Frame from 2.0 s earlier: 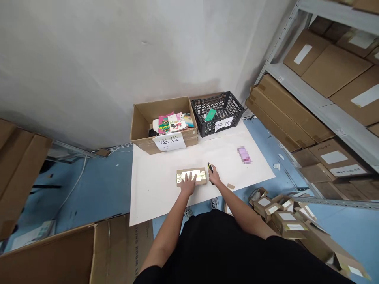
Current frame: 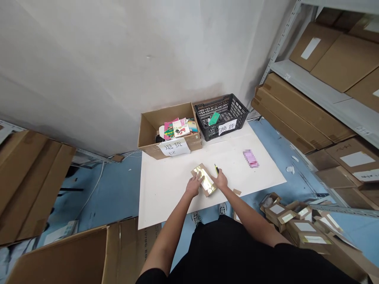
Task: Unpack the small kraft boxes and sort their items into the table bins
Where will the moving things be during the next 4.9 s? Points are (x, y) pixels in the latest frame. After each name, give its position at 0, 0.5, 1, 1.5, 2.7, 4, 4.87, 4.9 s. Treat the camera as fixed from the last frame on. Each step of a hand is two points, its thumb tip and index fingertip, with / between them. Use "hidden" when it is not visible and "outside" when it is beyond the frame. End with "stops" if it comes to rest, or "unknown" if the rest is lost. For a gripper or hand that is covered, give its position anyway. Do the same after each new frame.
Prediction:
small kraft box: (204, 180) (200, 179) (201, 178) (201, 179) (209, 179) (183, 190) (186, 189) (186, 189)
yellow and black utility knife: (217, 171) (217, 166) (223, 179) (223, 182) (219, 169) (187, 181) (183, 177) (183, 177)
left hand: (198, 190)/(204, 176) (204, 186)/(202, 178) (209, 184)/(206, 175) (209, 184)/(206, 175) (202, 196)/(205, 182) (183, 201)/(176, 183) (186, 198)/(179, 182) (186, 198)/(179, 182)
right hand: (211, 175)/(217, 171) (214, 168)/(217, 165) (219, 177)/(219, 178) (220, 181)/(219, 182) (217, 167)/(216, 170) (185, 184)/(186, 179) (183, 181)/(181, 175) (183, 181)/(181, 175)

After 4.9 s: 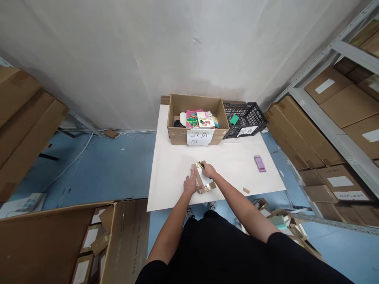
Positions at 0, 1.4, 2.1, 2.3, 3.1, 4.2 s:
yellow and black utility knife: (203, 166) (221, 178) (224, 181) (223, 180) (224, 182) (218, 163)
left hand: (203, 187)/(196, 170) (208, 182)/(200, 171) (206, 178)/(206, 170) (206, 178)/(207, 169) (205, 175)/(205, 166) (204, 181)/(201, 169)
right hand: (203, 170)/(201, 163) (215, 179)/(223, 173) (221, 174)/(222, 176) (220, 174)/(221, 177) (220, 178)/(221, 180) (210, 167)/(216, 165)

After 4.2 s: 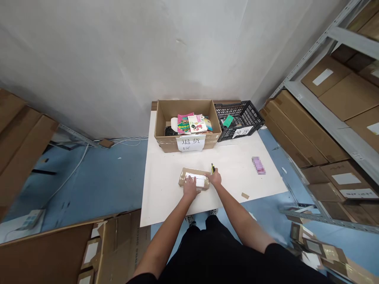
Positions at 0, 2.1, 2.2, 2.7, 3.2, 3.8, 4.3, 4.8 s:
small kraft box: (195, 179) (199, 178) (200, 179) (202, 183) (203, 185) (196, 185) (199, 186) (195, 187)
yellow and black utility knife: (213, 170) (227, 177) (228, 173) (228, 179) stops
left hand: (199, 190)/(196, 177) (197, 181)/(191, 172) (199, 182)/(191, 173) (201, 184)/(193, 184) (195, 187)/(196, 185) (185, 188)/(183, 180) (193, 195)/(196, 197) (198, 207)/(195, 203)
right hand: (205, 174)/(212, 171) (229, 174)/(230, 170) (224, 174)/(226, 170) (203, 181)/(211, 172) (203, 182)/(210, 169) (203, 182)/(203, 174) (208, 183)/(205, 177) (200, 179)/(199, 163)

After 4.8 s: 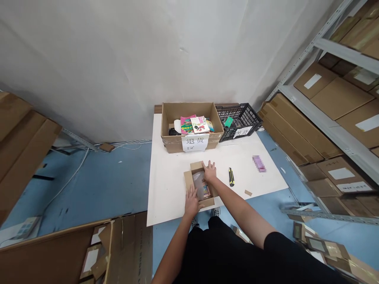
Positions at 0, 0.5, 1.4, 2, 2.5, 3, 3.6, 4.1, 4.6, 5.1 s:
small kraft box: (200, 185) (193, 181) (187, 184) (179, 184) (178, 184) (186, 185) (188, 184) (175, 187) (171, 187) (168, 187)
white foam wrapping sheet: (201, 186) (192, 182) (186, 188) (188, 178) (197, 180) (185, 187) (187, 189) (191, 177) (210, 167) (211, 164)
small peach picture book: hidden hidden hidden hidden (179, 182) hidden hidden (183, 174) (212, 168) (214, 169)
left hand: (204, 205)/(201, 202) (194, 198)/(195, 195) (185, 202)/(186, 201) (175, 201)/(175, 203) (178, 202)/(178, 203) (185, 202)/(184, 203) (185, 202)/(185, 203) (174, 204)/(173, 206) (169, 200)/(168, 188) (213, 180)/(212, 173)
right hand: (205, 177)/(203, 163) (196, 176)/(194, 167) (186, 186)/(184, 180) (195, 171)/(190, 169) (200, 172)/(199, 170) (183, 182)/(180, 177) (187, 187)/(184, 178) (194, 170)/(190, 168) (216, 173)/(216, 162) (218, 187)/(212, 180)

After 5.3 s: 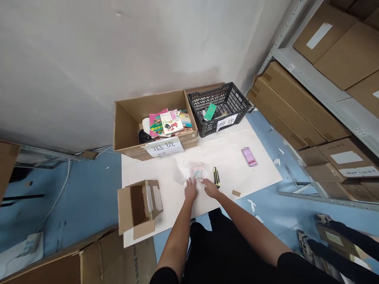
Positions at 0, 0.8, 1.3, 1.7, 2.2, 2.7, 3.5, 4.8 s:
white foam wrapping sheet: (191, 171) (177, 192) stops
small peach picture book: (197, 171) (197, 173) (199, 172) (194, 164) (194, 150) (188, 150) (175, 147) (176, 121)
left hand: (197, 188)/(195, 179) (194, 183)/(191, 179) (198, 180)/(196, 175) (192, 177)/(184, 164) (207, 164)/(199, 153) (190, 170)/(182, 154) (176, 163)/(169, 152) (170, 172)/(168, 167)
right hand: (206, 188)/(199, 182) (207, 190)/(199, 181) (207, 176)/(205, 167) (207, 170)/(204, 161) (208, 170)/(199, 157) (206, 160)/(201, 148) (173, 171)/(172, 162) (194, 163)/(192, 155)

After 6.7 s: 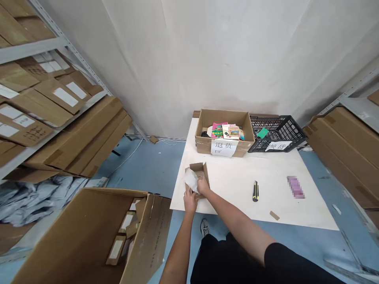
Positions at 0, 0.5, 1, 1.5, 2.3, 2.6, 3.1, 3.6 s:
small kraft box: (198, 179) (219, 173) (305, 202) outside outside outside hidden hidden
white foam wrapping sheet: (191, 180) (219, 175) (322, 204) outside hidden hidden hidden hidden
left hand: (197, 199)/(197, 195) (213, 190)/(216, 188) unknown
right hand: (195, 185)/(193, 180) (226, 193)/(223, 185) (320, 232)/(321, 229) outside (372, 255)/(374, 247) (300, 204)/(300, 195) (190, 199)/(185, 191) (133, 229)/(122, 226)

